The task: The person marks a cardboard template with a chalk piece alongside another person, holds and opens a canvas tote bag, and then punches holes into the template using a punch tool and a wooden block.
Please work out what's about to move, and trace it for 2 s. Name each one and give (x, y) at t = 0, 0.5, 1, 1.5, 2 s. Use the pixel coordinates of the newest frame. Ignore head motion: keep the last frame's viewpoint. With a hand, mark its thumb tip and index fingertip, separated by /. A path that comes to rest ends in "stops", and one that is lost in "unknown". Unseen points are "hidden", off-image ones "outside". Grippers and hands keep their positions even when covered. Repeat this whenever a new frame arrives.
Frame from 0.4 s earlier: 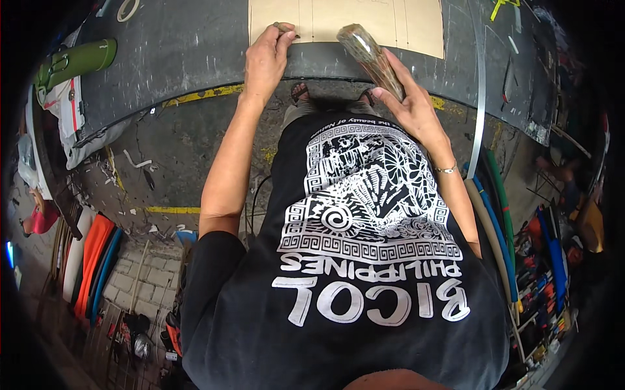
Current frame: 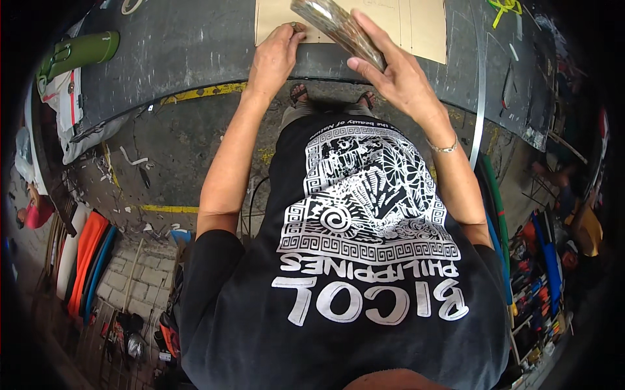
wooden block: (339, 31) (306, 16) (470, 53) (480, 73) (480, 73)
left hand: (304, 34)/(298, 33) (307, 35)/(302, 33) (217, 53)/(227, 49) (253, 31)/(259, 29) (263, 30)/(263, 29)
right hand: (353, 65)/(359, 15) (334, 50)/(328, 1) (467, 73)/(483, 56) (428, 47)/(454, 45) (436, 42)/(443, 44)

